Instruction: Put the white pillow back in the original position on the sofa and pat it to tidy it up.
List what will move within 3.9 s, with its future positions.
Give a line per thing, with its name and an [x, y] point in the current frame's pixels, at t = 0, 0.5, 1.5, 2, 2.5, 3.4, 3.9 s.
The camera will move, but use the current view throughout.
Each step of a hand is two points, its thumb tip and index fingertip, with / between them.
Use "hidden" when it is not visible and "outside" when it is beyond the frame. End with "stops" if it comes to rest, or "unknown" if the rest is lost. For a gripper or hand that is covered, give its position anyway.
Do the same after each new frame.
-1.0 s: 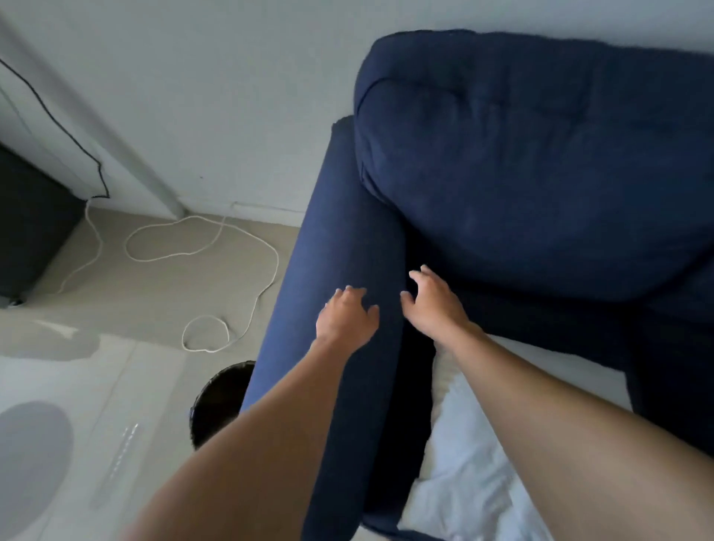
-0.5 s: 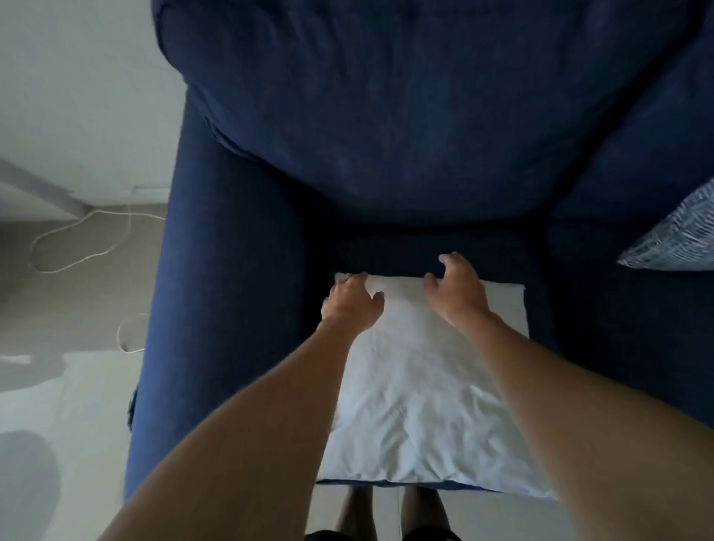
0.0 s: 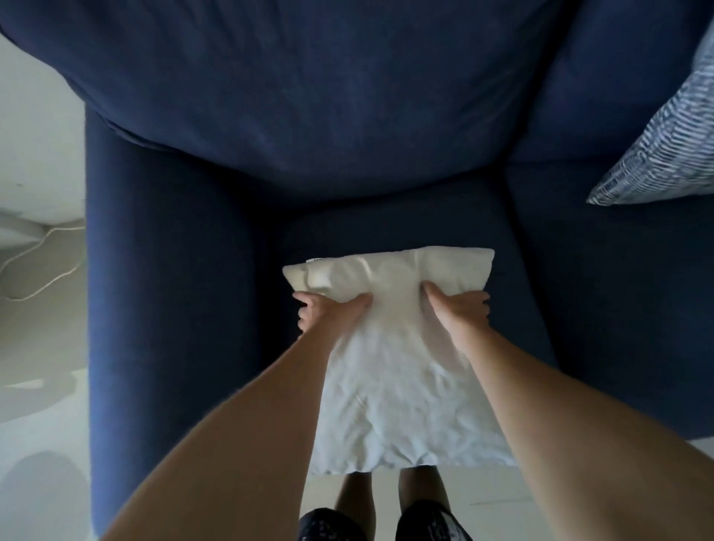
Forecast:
white pillow: [399, 355] [378, 229] [373, 155] [363, 148] stops
left hand: [372, 292]/[298, 296] [338, 192]/[304, 206] [307, 148]/[271, 154] [309, 145]/[272, 87] [355, 137]/[300, 32] [324, 157]/[301, 72] [338, 140]/[309, 85]
right hand: [422, 279]/[478, 299] [430, 166]/[457, 166] [478, 111]/[482, 97] [385, 96]/[414, 69] [346, 120]/[409, 17] [392, 136]/[407, 63] [388, 129]/[409, 64]

